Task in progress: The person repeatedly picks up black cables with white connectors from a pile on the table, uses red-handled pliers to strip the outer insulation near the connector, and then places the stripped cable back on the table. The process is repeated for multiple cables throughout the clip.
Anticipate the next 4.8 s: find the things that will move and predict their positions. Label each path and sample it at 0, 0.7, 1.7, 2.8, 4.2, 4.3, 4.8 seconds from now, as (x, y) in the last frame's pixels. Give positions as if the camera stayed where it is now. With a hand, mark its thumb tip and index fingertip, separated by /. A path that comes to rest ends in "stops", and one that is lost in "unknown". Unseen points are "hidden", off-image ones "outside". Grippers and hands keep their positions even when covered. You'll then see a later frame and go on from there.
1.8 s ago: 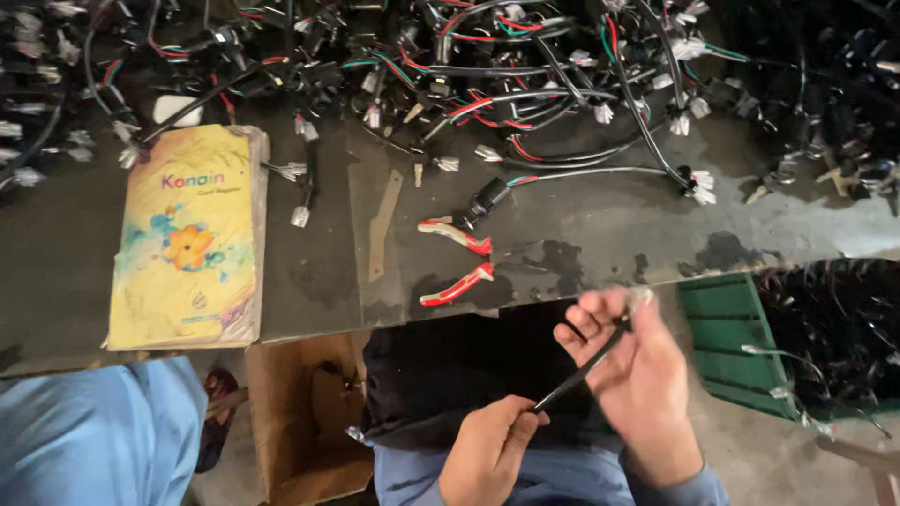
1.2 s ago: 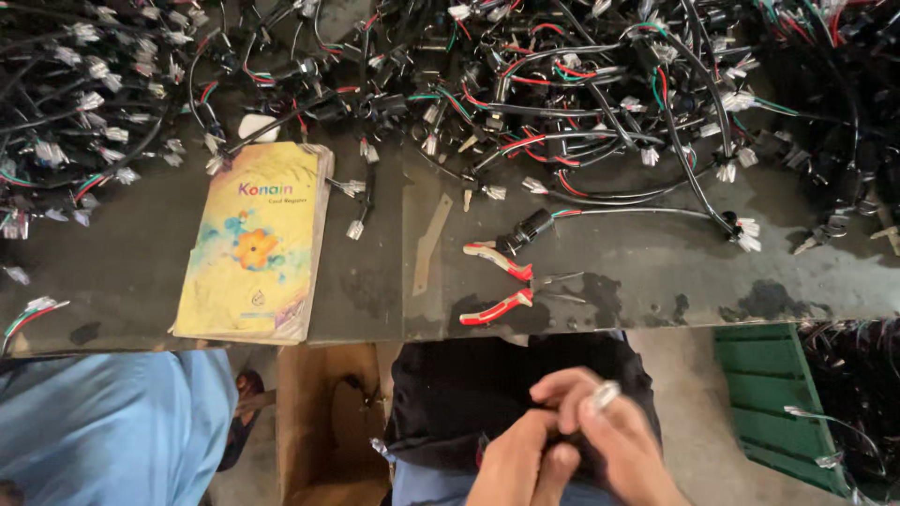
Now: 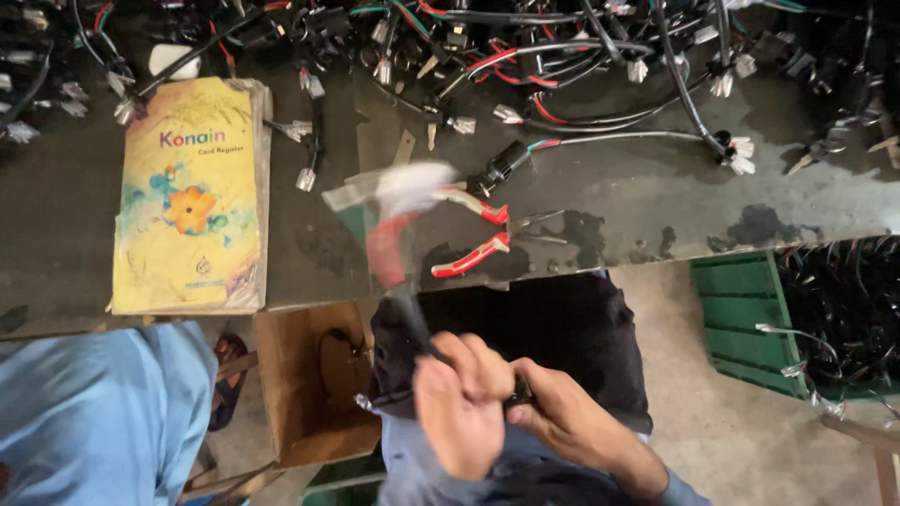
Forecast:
red-handled pliers: (492, 231) (492, 231) (492, 231) (524, 370) (519, 370) (525, 383) (506, 371)
black cable with key switch and white connectors: (422, 332) (459, 329) (460, 338) (502, 287) (482, 321) (451, 372) (489, 304)
left hand: (421, 367)/(466, 384) (504, 378)/(493, 358) (522, 412)/(533, 388) (531, 386)/(526, 355) (528, 376)/(522, 342) (533, 375)/(525, 352) (520, 376)/(507, 353)
right hand: (506, 413)/(507, 388) (512, 397)/(511, 362) (536, 407)/(533, 395) (569, 380)/(556, 338) (547, 393)/(552, 368) (557, 430)/(551, 393) (543, 378)/(548, 351)

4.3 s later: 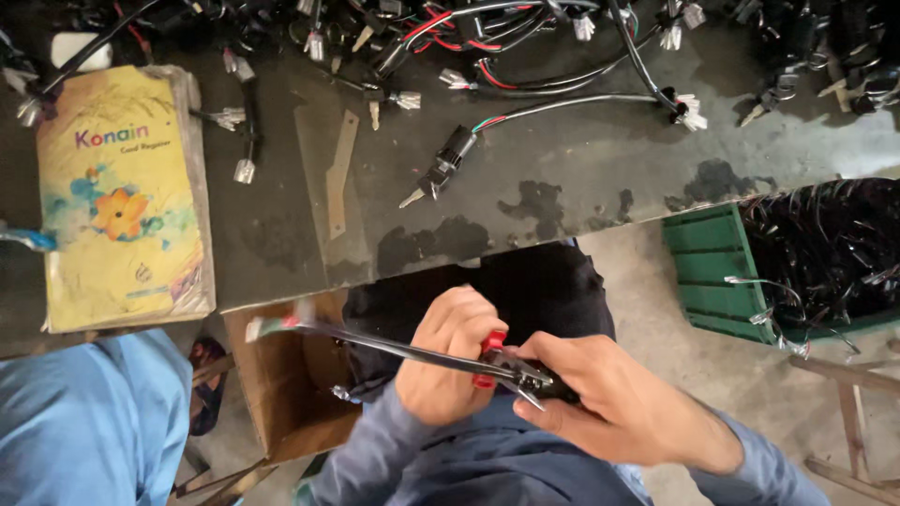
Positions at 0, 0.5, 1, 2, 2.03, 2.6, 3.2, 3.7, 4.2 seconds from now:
red-handled pliers: (492, 361) (478, 349) (490, 176) (467, 180) stops
black cable with key switch and white connectors: (419, 354) (461, 281) hidden hidden hidden hidden hidden hidden hidden
black cable with key switch and white connectors: (555, 105) (555, 105) (583, 98) (565, 324) (557, 328) (395, 291) (435, 251) (435, 257) (446, 246)
left hand: (505, 351)/(494, 329) (495, 352)/(480, 330) (499, 139)/(478, 80) (529, 368)/(521, 334) (528, 361)/(520, 339) (394, 313)/(428, 331) (461, 320)/(455, 296) (487, 340)/(473, 305) (481, 343)/(463, 310)
right hand: (528, 406)/(522, 369) (518, 353)/(522, 325) (524, 295)/(538, 247) (612, 262)/(575, 278) (607, 265)/(574, 281) (492, 359)/(487, 349) (494, 349)/(493, 321) (491, 355)/(491, 319) (488, 357)/(482, 322)

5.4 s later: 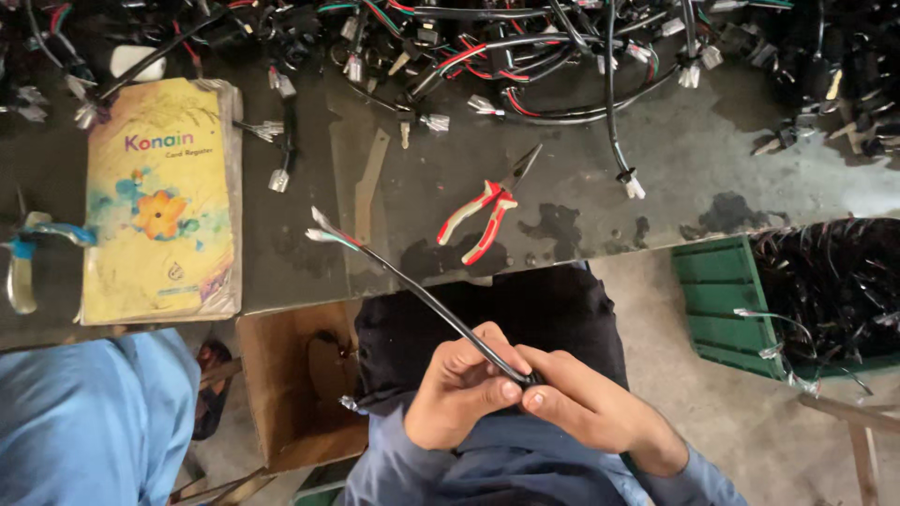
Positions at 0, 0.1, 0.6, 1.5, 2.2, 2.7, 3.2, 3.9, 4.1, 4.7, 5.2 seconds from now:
red-handled pliers: (492, 202) (492, 202) (502, 254) (487, 359) (490, 357) (502, 358) (491, 339) (473, 161) stops
black cable with key switch and white connectors: (433, 305) (437, 313) (559, 227) (468, 249) (465, 252) (440, 313) (705, 264) hidden hidden hidden hidden
black cable with key switch and white connectors: (506, 42) (506, 42) (506, 42) (506, 42) (506, 42) (506, 42) (506, 42) (594, 66) (546, 178) (570, 352) (497, 319)
left hand: (514, 391)/(519, 372) (523, 382)/(526, 370) (512, 265)/(494, 255) (490, 363)/(480, 348) (515, 361)/(499, 353) (506, 362)/(509, 336) (503, 346)/(487, 327) (515, 175)/(485, 159) (506, 302)/(485, 269) (543, 374)/(551, 376) (498, 349)/(512, 370)
right hand: (525, 399)/(511, 386) (519, 402)/(514, 387) (566, 323)/(562, 297) (522, 343)/(518, 320) (511, 343)/(523, 324) (528, 399)/(527, 371) (732, 265)/(712, 245) (546, 291)/(551, 224) (529, 297)/(512, 269) (585, 334)/(547, 339) (534, 352)/(526, 318)

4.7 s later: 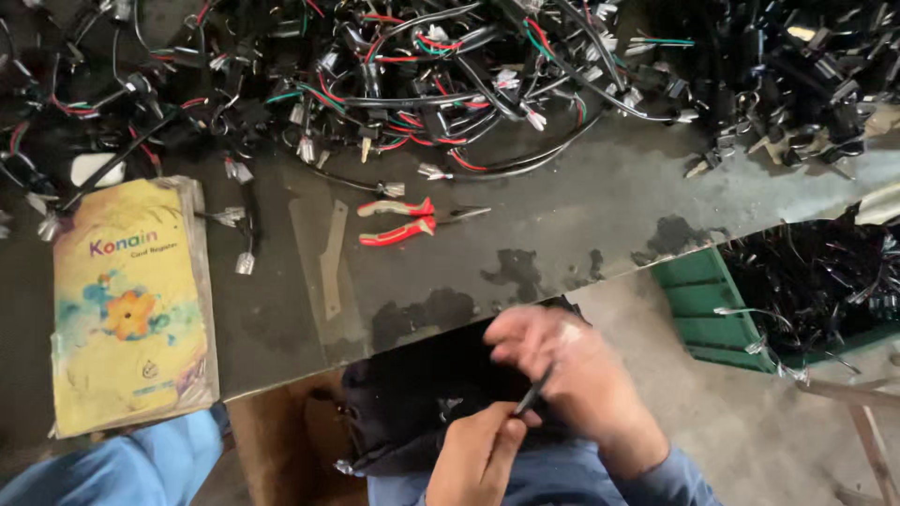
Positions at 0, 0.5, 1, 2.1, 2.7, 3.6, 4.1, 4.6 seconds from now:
red-handled pliers: (418, 219) (418, 219) (418, 219) (418, 219) (418, 219) (481, 390) (460, 400) (463, 406)
black cable with key switch and white connectors: (532, 394) (456, 374) (375, 375) (375, 383) (415, 381) (420, 329) (417, 317) (415, 329)
left hand: (516, 417)/(526, 416) (465, 401)/(485, 418) (419, 398)/(417, 382) (481, 421)/(477, 400) (503, 452)/(495, 411) (492, 398)/(480, 384) (463, 409)/(449, 395) (474, 414)/(458, 394)
right hand: (546, 370)/(515, 379) (495, 401)/(485, 367) (484, 416)/(478, 389) (476, 429)/(475, 400) (519, 446)/(503, 414) (508, 395)/(492, 361) (488, 385)/(481, 363) (488, 384)/(489, 350)

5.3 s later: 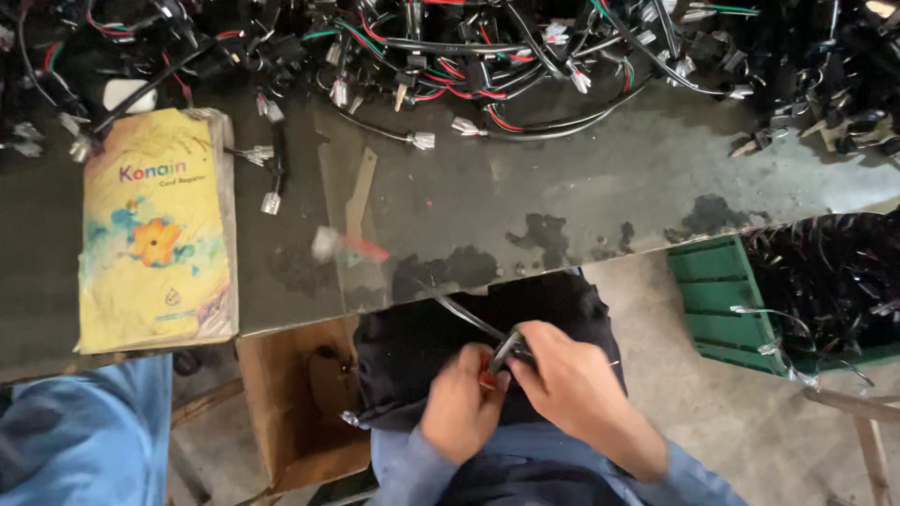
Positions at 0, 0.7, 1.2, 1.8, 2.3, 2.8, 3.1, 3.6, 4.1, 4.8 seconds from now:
red-handled pliers: (491, 371) (446, 223) (440, 213) (437, 211) (437, 209) (441, 210) (443, 206) stops
bunch of black cables with white connectors: hidden hidden outside outside outside outside outside (491, 21) (507, 9) outside
left hand: (507, 378)/(492, 363) (473, 227)/(435, 199) (464, 222)/(430, 196) (462, 214)/(432, 193) stops
right hand: (511, 370)/(521, 346) (597, 149)/(632, 93) outside outside outside outside outside (506, 59)/(517, 42) unknown

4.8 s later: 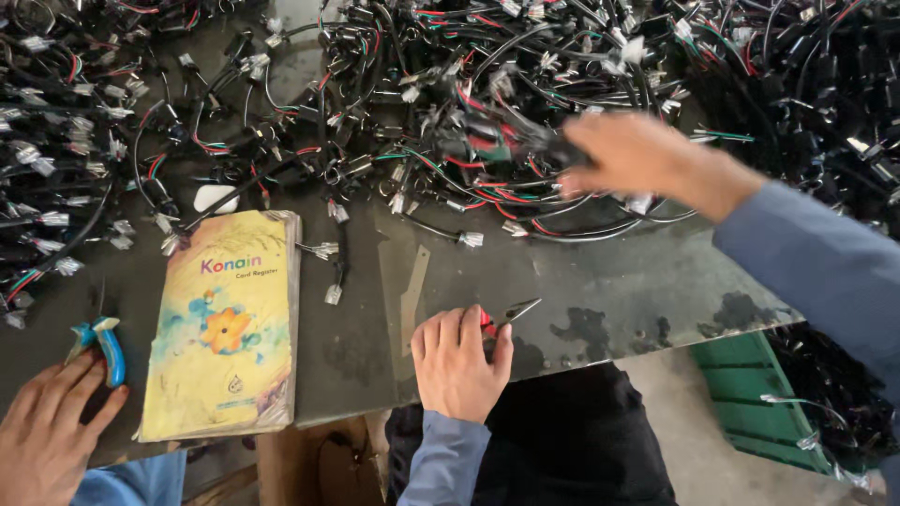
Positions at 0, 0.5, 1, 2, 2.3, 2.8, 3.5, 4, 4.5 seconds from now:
bunch of black cables with white connectors: (548, 146) (554, 169) (602, 21) (524, 218) stops
black cable with key switch and white connectors: hidden hidden hidden (437, 300) (469, 283) (546, 311) (511, 426) (570, 430) (563, 438)
black cable with key switch and white connectors: hidden hidden hidden hidden hidden (688, 254) (619, 181) hidden hidden
left hand: (505, 328)/(475, 308) (503, 325)/(474, 305) (499, 327)/(471, 307) (466, 332)/(458, 300) (447, 300)/(451, 287) (490, 334)/(488, 314) (498, 475)/(513, 478) (541, 465)/(544, 462) (531, 471)/(532, 485)
right hand: (568, 189)/(575, 138) (584, 190)/(573, 150) (603, 97)/(600, 39) (605, 322)/(615, 292) (555, 489)/(564, 475) (555, 461)/(557, 435) (618, 202)/(625, 186) (604, 385)/(562, 384) (590, 417)/(579, 429)

